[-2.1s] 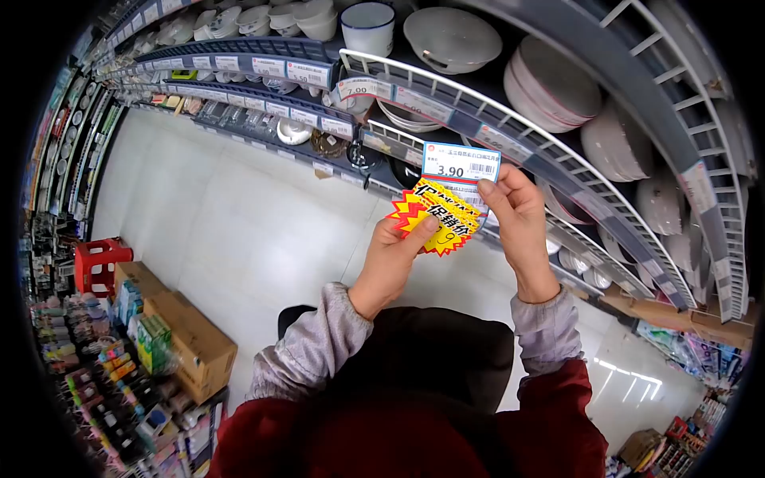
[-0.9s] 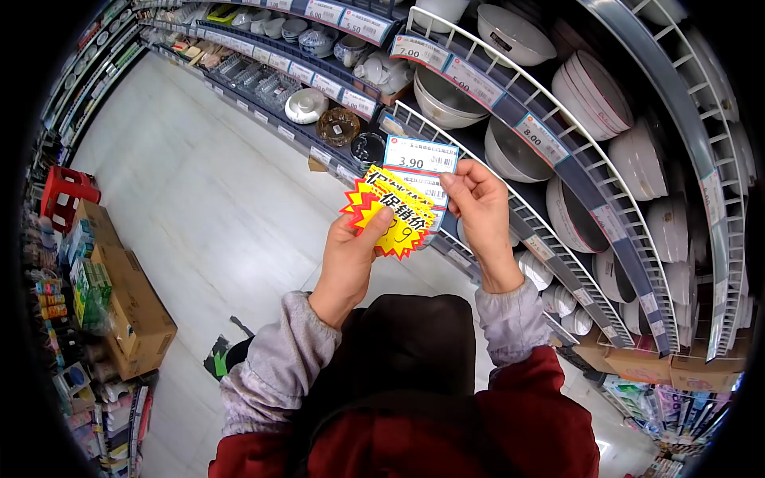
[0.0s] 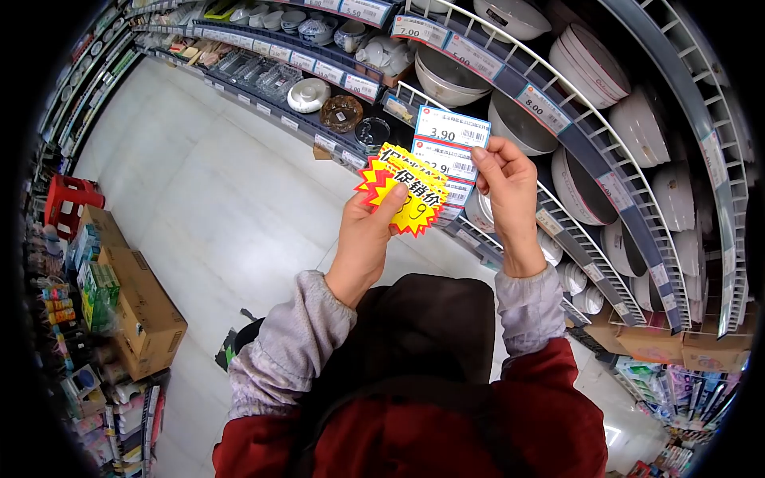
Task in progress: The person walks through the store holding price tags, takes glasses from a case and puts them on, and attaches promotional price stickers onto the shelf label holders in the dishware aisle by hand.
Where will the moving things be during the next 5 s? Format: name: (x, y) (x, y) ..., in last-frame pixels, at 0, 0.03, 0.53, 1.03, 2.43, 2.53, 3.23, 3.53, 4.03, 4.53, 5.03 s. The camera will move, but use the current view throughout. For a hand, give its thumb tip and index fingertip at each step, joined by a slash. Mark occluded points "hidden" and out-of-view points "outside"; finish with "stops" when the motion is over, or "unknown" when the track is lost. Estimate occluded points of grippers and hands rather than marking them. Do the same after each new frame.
stack of yellow starburst promo tags: (404, 191) (404, 191) (404, 186) (400, 184) (411, 187) (413, 189) (427, 195) (448, 206) (458, 212) (449, 201) (417, 192)
strip of white and blue price labels: (449, 151) (450, 151) (446, 148) (439, 145) (443, 146) (446, 146) (461, 159) (478, 169) (485, 182) (478, 171) (443, 163)
left hand: (403, 185)/(409, 178) (403, 184)/(410, 178) (401, 179)/(409, 173) (398, 176)/(406, 171) (408, 182)/(414, 173) (410, 183)/(417, 174) (423, 190)/(427, 174) (445, 204)/(448, 188) (457, 209)/(458, 194) (447, 198)/(448, 181) (416, 188)/(414, 170)

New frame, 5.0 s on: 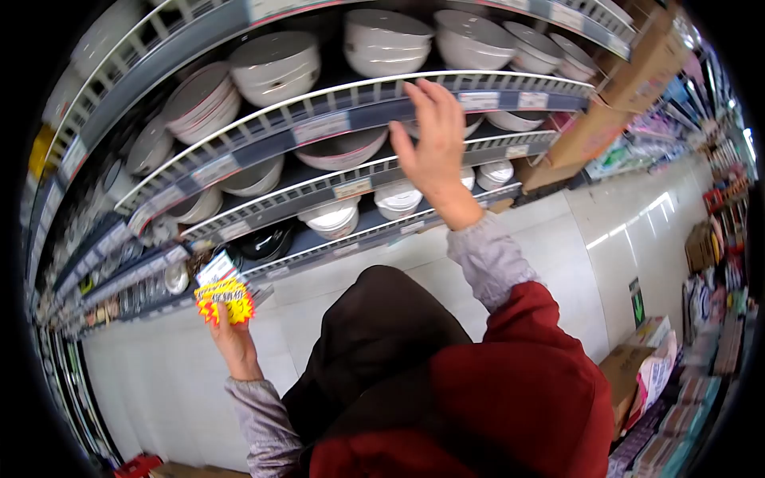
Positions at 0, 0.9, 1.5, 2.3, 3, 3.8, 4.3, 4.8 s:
stack of yellow starburst promo tags: (225, 302) (257, 296) (262, 289) (288, 268) (269, 292) (224, 318) (167, 306) (148, 323)
strip of white and blue price labels: (219, 270) (253, 263) (259, 256) (290, 229) (267, 256) (215, 288) (155, 273) (133, 293)
left hand: (217, 304)/(213, 292) (247, 299)/(247, 285) (252, 291)/(251, 276) (278, 267)/(278, 254) (261, 293)/(258, 277) (217, 321)/(213, 309) (161, 314)/(161, 296) (143, 327)/(140, 312)

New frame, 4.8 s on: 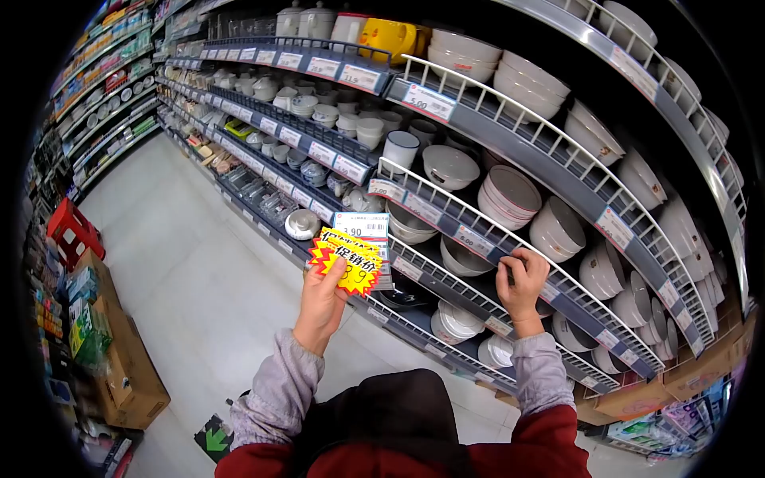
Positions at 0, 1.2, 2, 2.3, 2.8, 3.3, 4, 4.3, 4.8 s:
stack of yellow starburst promo tags: (347, 262) (328, 254) (331, 262) (331, 264) (339, 273) (339, 269) (339, 264) (342, 261) (375, 235)
strip of white and blue price labels: (365, 234) (344, 223) (343, 229) (346, 230) (346, 233) (343, 227) (338, 220) (336, 217) (400, 219)
yellow starburst promo tag 3.9: hidden hidden hidden hidden (339, 247) (341, 241) (366, 223) (368, 228) (461, 91)
left hand: (340, 259)/(347, 247) (323, 252)/(329, 242) (324, 259)/(332, 249) (326, 262)/(335, 250) (333, 269)/(342, 257) unknown
right hand: (504, 265)/(507, 261) (469, 252)/(472, 246) (370, 243)/(371, 235) (380, 237)/(380, 230) (362, 252)/(365, 248) (364, 250)/(367, 250) (389, 216)/(391, 217) (389, 220)/(391, 217) (476, 88)/(482, 85)

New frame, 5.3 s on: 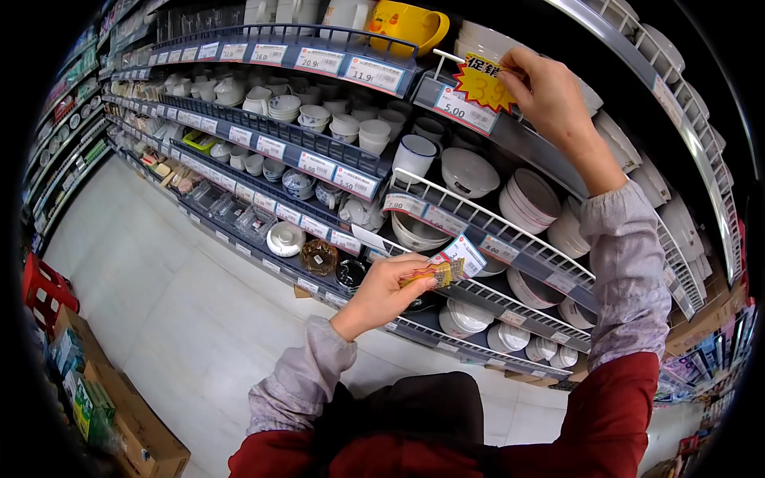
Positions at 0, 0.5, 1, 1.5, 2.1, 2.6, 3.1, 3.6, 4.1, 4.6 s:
stack of yellow starburst promo tags: (435, 275) (434, 283) (437, 290) (431, 288) (413, 271) (378, 308) (338, 352) (337, 360) (371, 354) (380, 345)
strip of white and blue price labels: (461, 257) (462, 265) (466, 272) (462, 268) (441, 246) (397, 273) (347, 310) (347, 323) (384, 318) (397, 310)
yellow starburst promo tag 3.9: (485, 84) (472, 91) (469, 94) (466, 96) (472, 105) (480, 109) (479, 111) (510, 176) stops
yellow starburst promo tag 22.9: hidden hidden hidden hidden hidden (370, 288) (325, 334) (324, 343) (360, 336) (370, 327)
left hand: (432, 281)/(433, 271) (431, 290)/(433, 282) (435, 296)/(438, 290) (432, 293)/(437, 288) (411, 277)/(418, 268) (372, 310)/(373, 292) (327, 357)/(329, 328) (329, 367)/(328, 341) (364, 357)/(364, 338) (374, 348)/(375, 328)
right hand: (505, 73)/(510, 65) (495, 74)/(498, 69) (488, 76)/(486, 70) (484, 78)/(484, 74) (495, 89)/(496, 85) (497, 89)/(496, 84) (495, 91)/(497, 80) (410, 330)/(405, 313) (410, 325)/(413, 324) (419, 312)/(418, 314)

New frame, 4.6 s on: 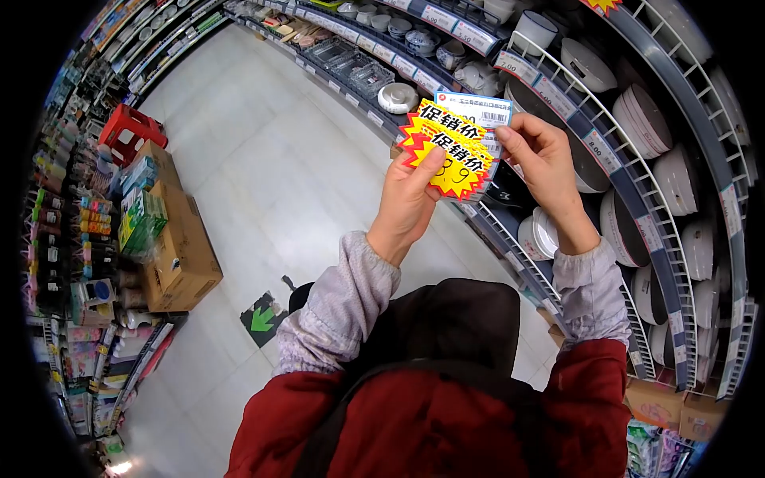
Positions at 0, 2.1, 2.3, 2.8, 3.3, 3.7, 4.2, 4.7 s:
stack of yellow starburst promo tags: (447, 152) (456, 181) (457, 182) (457, 178) (465, 190) (462, 181) (488, 172) (577, 40)
strip of white and blue price labels: (477, 119) (496, 134) (496, 134) (494, 137) (503, 144) (509, 170) (510, 150) (616, 46)
yellow starburst promo tag 22.9: (443, 127) (466, 159) (468, 161) (466, 155) (480, 143) (487, 131) (525, 101) hidden
left hand: (439, 147)/(448, 133) (449, 182)/(460, 169) (450, 181)/(461, 170) (451, 176)/(460, 167) (458, 174)/(467, 165) (458, 167)/(466, 157) (482, 165)/(486, 162) (568, 24)/(564, 35)
right hand: (499, 131)/(499, 139) (535, 121)/(526, 127) (534, 123)/(527, 130) (540, 122)/(542, 111) (506, 140)/(507, 144) (512, 123)/(511, 128) (545, 113)/(541, 114) unknown

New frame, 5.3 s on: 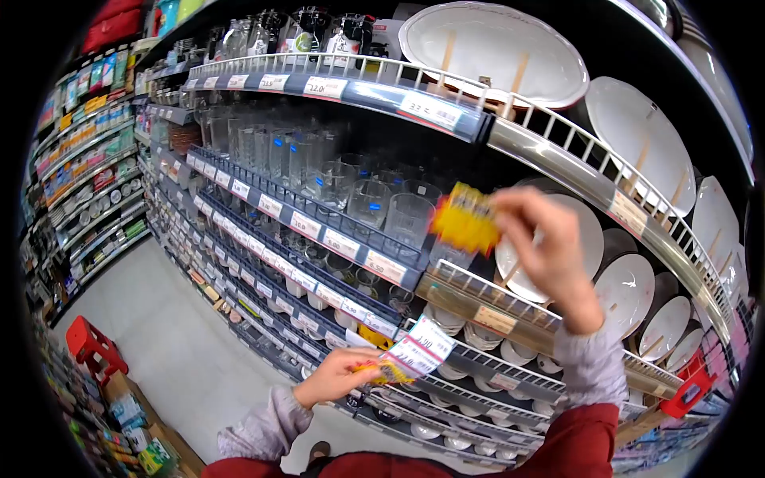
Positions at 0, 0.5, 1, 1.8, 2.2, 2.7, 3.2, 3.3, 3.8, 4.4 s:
stack of yellow starburst promo tags: (382, 372) (346, 311) (344, 301) (347, 265) (359, 256) (430, 326) (524, 444) (535, 464) outside outside
strip of white and blue price labels: (421, 348) (397, 294) (394, 285) (400, 230) (387, 218) (471, 285) (564, 405) (574, 426) outside outside
yellow starburst promo tag 22.9: (467, 220) (436, 71) (420, 77) (420, 92) (437, 103) (466, 123) (504, 154) (504, 154) (504, 154) hidden
left hand: (378, 374)/(387, 365) (341, 308)/(361, 299) (340, 297)/(359, 292) (344, 257)/(362, 254) (352, 243)/(371, 239) (429, 319)/(441, 316) (526, 438)/(533, 433) (537, 458)/(543, 452) outside outside
right hand: (504, 218)/(500, 204) (465, 62)/(467, 58) (448, 63)/(450, 60) (452, 87)/(453, 76) (405, 247)/(411, 236) (465, 331)/(466, 332) (549, 442)/(549, 441) (560, 461)/(558, 459) outside outside

